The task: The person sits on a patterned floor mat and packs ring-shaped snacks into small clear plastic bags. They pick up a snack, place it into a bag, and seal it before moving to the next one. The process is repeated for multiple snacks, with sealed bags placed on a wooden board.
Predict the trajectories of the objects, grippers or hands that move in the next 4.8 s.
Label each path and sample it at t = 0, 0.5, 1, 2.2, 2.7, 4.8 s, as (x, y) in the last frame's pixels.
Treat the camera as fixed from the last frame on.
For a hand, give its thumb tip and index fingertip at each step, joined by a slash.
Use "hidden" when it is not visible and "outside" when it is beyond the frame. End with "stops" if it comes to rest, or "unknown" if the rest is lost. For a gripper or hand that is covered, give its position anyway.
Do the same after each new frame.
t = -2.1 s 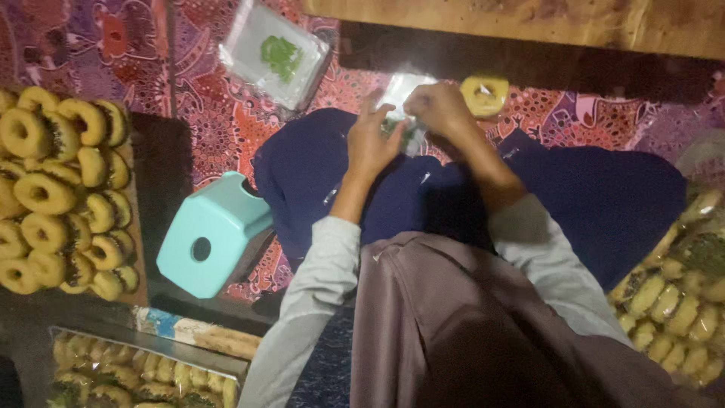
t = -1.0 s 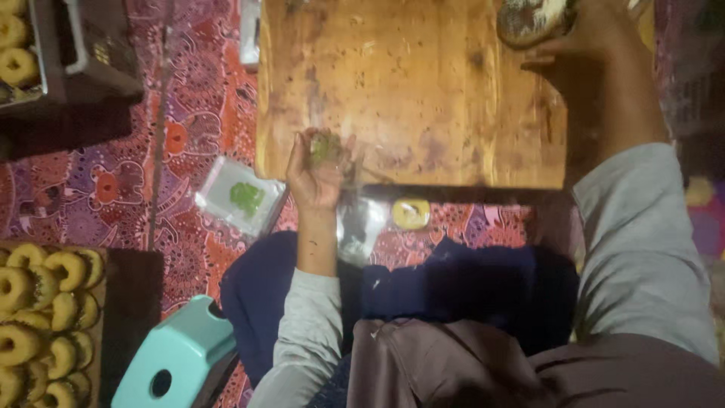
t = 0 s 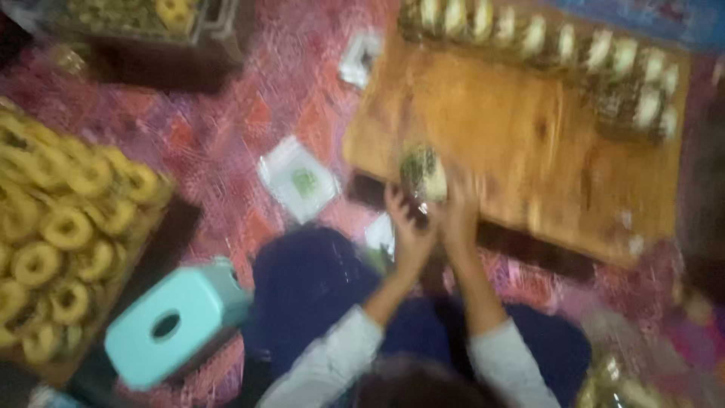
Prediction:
chocolate and cheese donut: (423, 176) (367, 258) (329, 325) (316, 294) (449, 291) (456, 309)
clear bag with green logo: (420, 187) (368, 260) (329, 320) (316, 291) (449, 291) (459, 311)
left hand: (436, 220)/(400, 192) (378, 292)/(371, 274) (311, 304)/(314, 299) (294, 319)/(299, 329) (410, 254)/(414, 239) (442, 137)/(459, 138)
right hand: (423, 200)/(442, 168) (380, 279)/(380, 245) (329, 319)/(326, 310) (344, 296)/(351, 302) (462, 275)/(457, 272) unknown

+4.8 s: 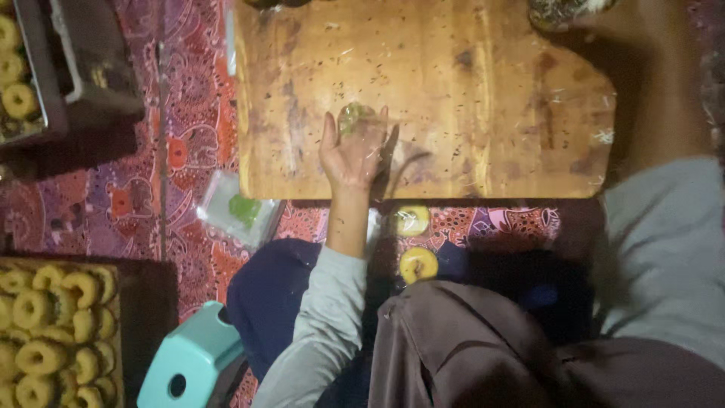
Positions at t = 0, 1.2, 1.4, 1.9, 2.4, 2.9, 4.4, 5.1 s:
chocolate and cheese donut: hidden (343, 215) (327, 235) (300, 357) (312, 348) (319, 327) (297, 332) (293, 341)
clear bag with green logo: (358, 128) (341, 217) (331, 240) (300, 348) (310, 343) (318, 324) (297, 332) (292, 337)
left hand: (324, 113)/(342, 108) (376, 256)/(325, 236) (373, 274)/(363, 265) (273, 339)/(277, 329) (279, 348)/(281, 340) (267, 331)/(288, 312) (296, 344)/(288, 311) (244, 351)/(262, 347)

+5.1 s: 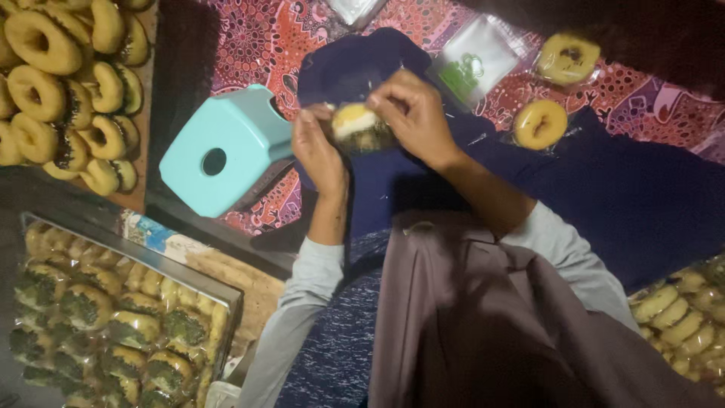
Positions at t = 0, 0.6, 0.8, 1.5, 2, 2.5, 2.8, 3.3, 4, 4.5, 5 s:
chocolate and cheese donut: (361, 127) (462, 90) (535, 101) (514, 129) stops
clear bag with green logo: (361, 122) (465, 89) (540, 100) (514, 130) stops
clear bag with green logo: (476, 61) (476, 61) (476, 61) (470, 37) (477, 44) (473, 4) outside outside outside outside outside
left hand: (306, 112)/(325, 119) (435, 88)/(429, 90) (485, 26)/outside (475, 17)/outside (467, 7)/(476, 4) outside outside outside outside outside (433, 58)/(416, 17)
right hand: (371, 101)/(372, 101) (485, 71)/(492, 57) (574, 68)/(567, 72) (488, 24)/(489, 18) outside outside outside outside outside outside outside

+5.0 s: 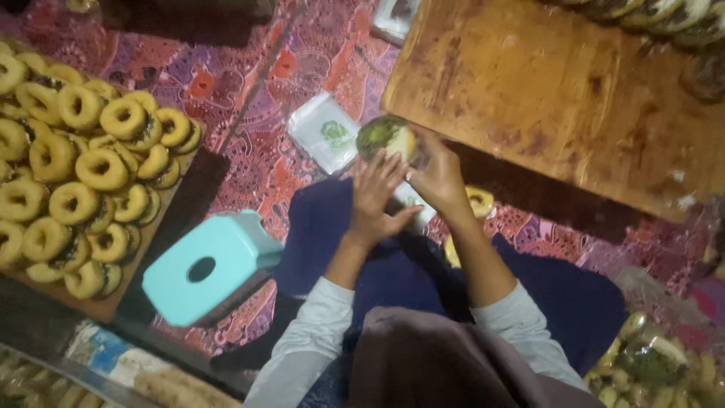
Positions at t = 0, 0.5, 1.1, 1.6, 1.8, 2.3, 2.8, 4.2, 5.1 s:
wrapped yellow donut: (478, 203) (478, 203) (478, 203) (478, 203) (478, 203) (478, 203) (478, 203) (500, 240) (464, 218)
chocolate and cheese donut: (454, 250) (454, 250) (454, 250) (454, 250) (454, 250) (454, 250) (476, 251) outside hidden
chocolate and cheese donut: (386, 142) (354, 269) (360, 269) (375, 267) (368, 246) (368, 260) (445, 229) outside hidden
clear bag with green logo: (454, 250) (454, 250) (454, 250) (454, 250) (454, 250) (454, 250) (482, 251) outside hidden
clear bag with green logo: (386, 144) (354, 260) (361, 263) (374, 261) (369, 243) (368, 259) (445, 229) outside hidden
left hand: (414, 201)/(404, 178) (328, 247)/(333, 243) (336, 256)/(339, 247) (343, 242)/(358, 240) (337, 253)/(342, 255) (351, 280)/(351, 284) (442, 249)/(441, 232) (506, 265)/(525, 229) (474, 211)/(486, 200)
right hand: (399, 165)/(407, 128) (411, 216)/(410, 204) (382, 226)/(383, 211) (387, 241)/(373, 241) (393, 227)/(394, 236) (402, 243)/(408, 234) (482, 237)/(472, 226) (692, 400)/(675, 397) (572, 277)/(609, 267)

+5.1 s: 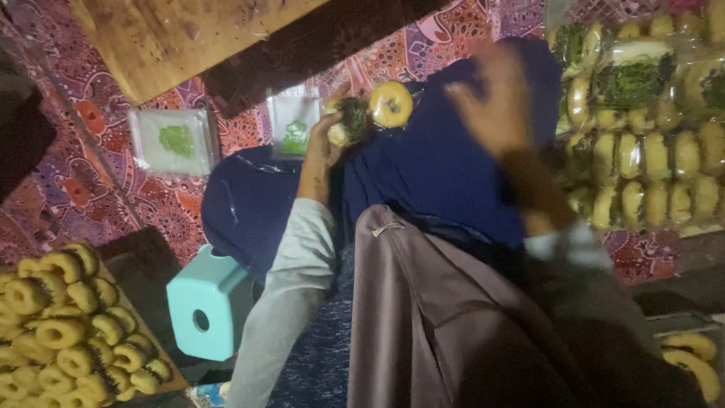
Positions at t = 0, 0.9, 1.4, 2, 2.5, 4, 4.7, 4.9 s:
wrapped yellow donut: (347, 121) (398, 97) (568, 161) hidden hidden hidden hidden hidden
chocolate and cheese donut: (391, 104) (617, 139) hidden hidden hidden hidden hidden hidden
chocolate and cheese donut: hidden hidden hidden hidden hidden outside (35, 50) (97, 122)
clear bag with green logo: (391, 104) (617, 139) hidden hidden hidden hidden hidden hidden
clear bag with green logo: (294, 125) (294, 125) (294, 125) (294, 125) (300, 127) (57, 117) (26, 91) (62, 138)
left hand: (337, 113)/(347, 87) (380, 98)/(396, 75) (510, 113)/(529, 130) (610, 114)/(597, 105) (298, 106)/(287, 88) (97, 117)/(89, 114) (74, 115)/(61, 85) (103, 137)/(115, 100)
right hand: (454, 93)/(480, 46) (590, 146)/(665, 127) (534, 163)/(600, 129) (640, 121)/(681, 101) (598, 83)/(632, 54) outside (103, 67)/(71, 8) (128, 136)/(94, 88)

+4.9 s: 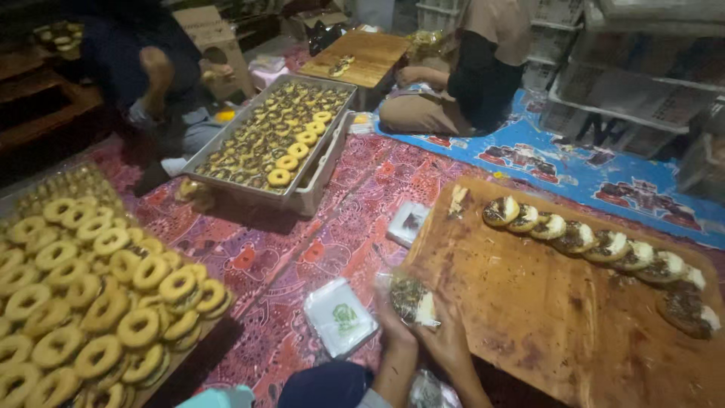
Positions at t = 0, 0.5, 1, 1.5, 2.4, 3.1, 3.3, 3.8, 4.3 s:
chocolate and cheese donut: (412, 301) (405, 327) outside outside (406, 405) outside outside outside outside
clear bag with green logo: (406, 299) (402, 352) outside outside (419, 406) outside outside outside outside
clear bag with green logo: (449, 387) (449, 387) (449, 387) (449, 387) (449, 387) (449, 387) (449, 387) (488, 365) (480, 376)
left hand: (378, 287)/(398, 277) (431, 358)/(431, 351) outside outside outside (496, 371)/(495, 365) (501, 359)/(502, 355) (481, 340)/(483, 332) (488, 370)/(483, 363)
right hand: (412, 321)/(428, 287) (423, 334)/(426, 300) outside outside/(384, 390) (414, 406)/outside (519, 388)/(525, 374) (510, 363)/(518, 345) (500, 354)/(500, 354) (493, 376)/(493, 375)

